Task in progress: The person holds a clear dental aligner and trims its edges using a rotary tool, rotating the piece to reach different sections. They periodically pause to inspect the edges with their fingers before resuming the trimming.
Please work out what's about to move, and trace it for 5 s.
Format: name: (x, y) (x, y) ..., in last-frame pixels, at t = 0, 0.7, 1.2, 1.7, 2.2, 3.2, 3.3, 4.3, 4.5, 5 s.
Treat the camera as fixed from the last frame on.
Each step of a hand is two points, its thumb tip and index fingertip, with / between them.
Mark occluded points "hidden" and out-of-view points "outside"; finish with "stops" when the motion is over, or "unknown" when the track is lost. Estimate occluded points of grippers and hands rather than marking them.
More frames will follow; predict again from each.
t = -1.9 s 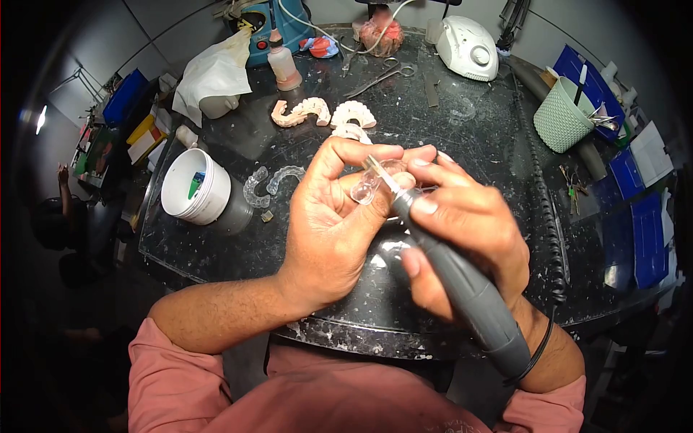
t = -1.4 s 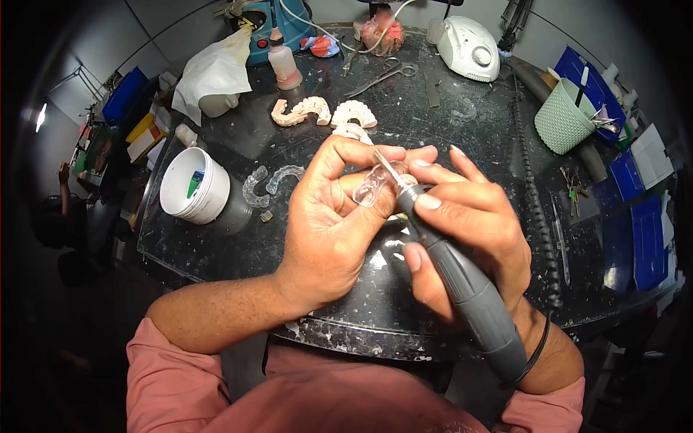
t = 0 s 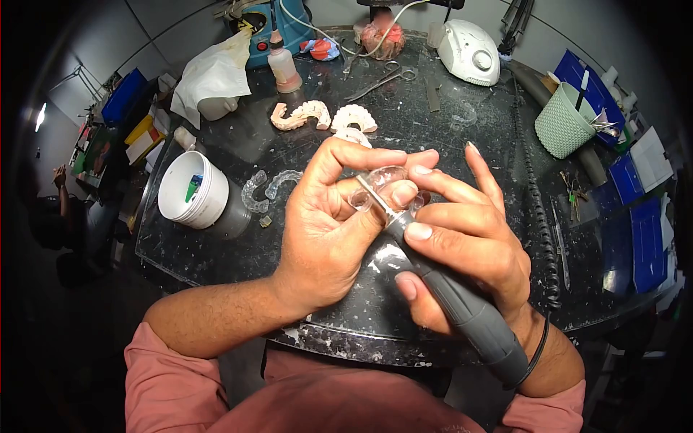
clear dental aligner: (387, 178) (384, 175) (386, 178) (375, 182) (380, 178) (386, 170) (387, 168) (434, 157) (433, 170) (437, 168)
gray rotary tool handpiece: (460, 298) (451, 307) (459, 297) (465, 292) (472, 287) (467, 292) (465, 291) (538, 205) (541, 205) (539, 215)
left hand: (401, 193)/(392, 159) (402, 189)/(392, 156) (399, 195)/(390, 158) (396, 188)/(374, 155) (399, 189)/(376, 153) (400, 190)/(385, 135) (398, 188)/(387, 130) (383, 153)/(420, 174) (396, 167)/(432, 187) (394, 167)/(434, 177)
right hand: (399, 279)/(423, 237) (398, 281)/(405, 246) (404, 274)/(428, 232) (413, 264)/(441, 218) (414, 260)/(446, 211) (406, 269)/(436, 217) (407, 267)/(431, 218) (476, 179)/(482, 140) (482, 177)/(489, 139) (498, 174)/(487, 126)

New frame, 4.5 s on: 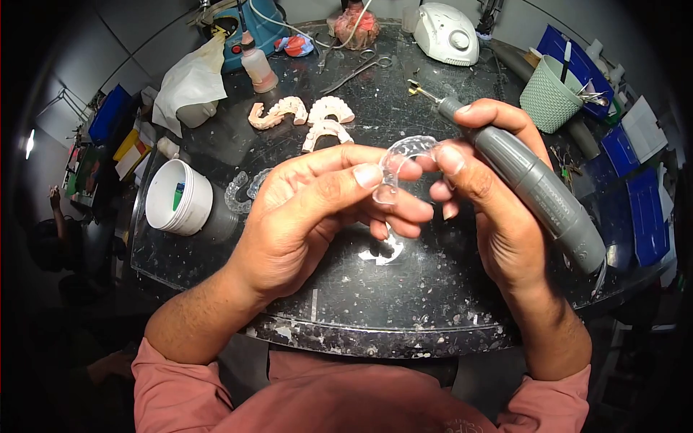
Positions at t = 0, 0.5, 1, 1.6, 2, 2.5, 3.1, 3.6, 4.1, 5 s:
clear dental aligner: (403, 152) (408, 148) (389, 137) (388, 134) (393, 128) (390, 128) (390, 124) (386, 128) (389, 134) (391, 133)
gray rotary tool handpiece: (526, 179) (524, 189) (498, 231) (495, 233) (493, 248) (491, 240) (487, 257) (499, 247) (492, 251) (498, 254)
left hand: (360, 152)/(406, 169) (357, 151)/(407, 159) (351, 145)/(398, 142) (360, 152)/(397, 138) (356, 148)/(393, 138) (356, 151)/(389, 135) (361, 161)/(386, 132) (360, 163)/(382, 125) (365, 165)/(384, 123) (374, 174)/(380, 114)
right hand: (456, 153)/(463, 114) (471, 147)/(459, 99) (436, 212)/(458, 155) (424, 220)/(453, 164) (424, 224)/(450, 170) (425, 211)/(454, 156) (416, 231)/(444, 173) (423, 234)/(464, 170) (422, 223)/(445, 167) (428, 223)/(464, 164)

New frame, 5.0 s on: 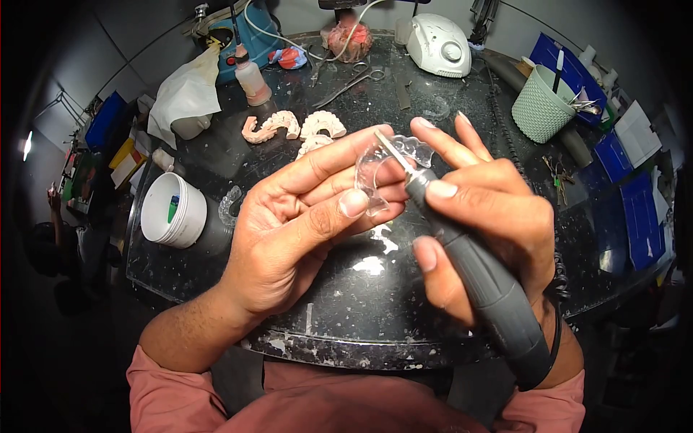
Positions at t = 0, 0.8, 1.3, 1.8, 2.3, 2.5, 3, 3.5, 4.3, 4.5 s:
clear dental aligner: (380, 153) (381, 149) (381, 149) (378, 147) (375, 146) (375, 146) (377, 149) (377, 151) (397, 199) (390, 199)
gray rotary tool handpiece: (483, 273) (480, 274) (482, 272) (481, 279) (476, 280) (474, 280) (477, 280) (487, 280) (513, 212) (518, 206)
left hand: (361, 195)/(370, 133) (354, 189)/(368, 133) (354, 192)/(365, 130) (348, 196)/(361, 128) (358, 202)/(362, 125) (356, 204)/(360, 125) (360, 207)/(363, 130) (353, 206)/(357, 130) (357, 204)/(390, 193) (362, 202)/(404, 190)
right hand: (415, 242)/(449, 186) (414, 244)/(442, 188) (405, 262)/(432, 202) (405, 262)/(440, 194) (405, 252)/(430, 201) (403, 255)/(428, 205) (406, 254)/(435, 198) (409, 275)/(440, 208) (435, 202)/(448, 139) (445, 187)/(455, 121)

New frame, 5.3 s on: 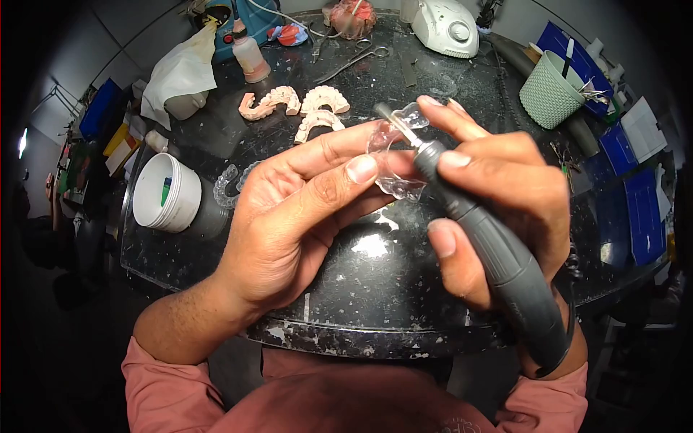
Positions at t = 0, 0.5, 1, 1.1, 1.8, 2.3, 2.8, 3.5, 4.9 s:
gray rotary tool handpiece: (498, 246) (510, 244) (513, 245) (514, 249) (532, 241) (534, 248) (540, 249) (501, 263) (500, 262)
left hand: (360, 162)/(386, 127) (356, 155)/(390, 121) (366, 169)/(392, 120) (367, 168)/(387, 117) (373, 183)/(388, 121) (371, 178)/(385, 118) (363, 170)/(378, 123) (365, 170)/(384, 130) (371, 170)/(387, 117)
right hand: (431, 232)/(462, 164) (453, 220)/(482, 157) (450, 225)/(481, 164) (453, 223)/(485, 156) (464, 230)/(505, 146) (470, 246)/(508, 158) (456, 269)/(508, 166) (432, 246)/(463, 177) (437, 239)/(459, 173)

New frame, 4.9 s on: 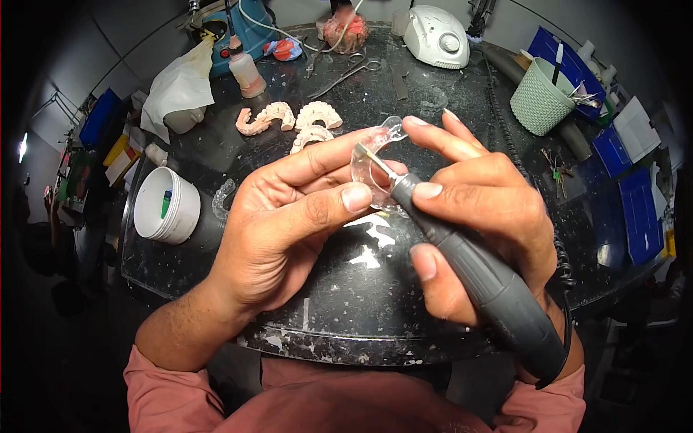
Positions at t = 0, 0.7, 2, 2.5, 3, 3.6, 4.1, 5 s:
clear dental aligner: (365, 159) (365, 150) (376, 186) (385, 158) (364, 168) (370, 147) (358, 162) (361, 148)
gray rotary tool handpiece: (480, 271) (483, 268) (478, 239) (531, 227) (492, 259) (477, 279) (469, 286) (463, 284)
left hand: (357, 187)/(374, 134) (361, 192)/(364, 129) (372, 213)/(358, 147) (347, 195)/(340, 168) (346, 199)/(330, 187) (341, 202)/(319, 191) (338, 196)/(308, 133) (334, 189)/(304, 130)
right hand: (420, 250)/(437, 189) (409, 260)/(436, 195) (409, 212)/(433, 187) (487, 218)/(497, 99) (433, 278)/(455, 188) (411, 310)/(428, 217) (407, 308)/(427, 209) (392, 310)/(416, 214)

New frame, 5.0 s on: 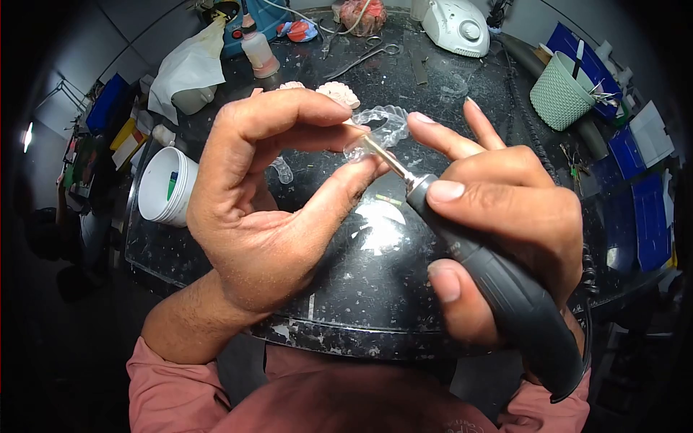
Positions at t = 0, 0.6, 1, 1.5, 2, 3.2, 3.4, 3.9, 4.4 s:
clear dental aligner: (389, 126) (392, 112) (389, 120) (387, 118) (435, 140) (413, 130) (411, 128) (411, 124) (415, 123)
gray rotary tool handpiece: (500, 277) (522, 266) (484, 291) (478, 302) (575, 201) (546, 230) (546, 237) (521, 261) (525, 269)
left hand: (357, 170)/(328, 101) (359, 173)/(302, 58) (353, 182)/(295, 50) (367, 181)/(285, 40) (381, 195)/(308, 38) (374, 171)/(367, 133) (373, 170)/(360, 136) (376, 179)/(362, 143) (384, 186)/(370, 143)
right hand: (420, 304)/(455, 198) (431, 287)/(474, 178) (415, 287)/(449, 200) (400, 304)/(427, 223) (524, 131)/(517, 79) (489, 243)/(506, 151) (498, 250)/(518, 155) (461, 284)/(491, 189) (454, 295)/(494, 195)

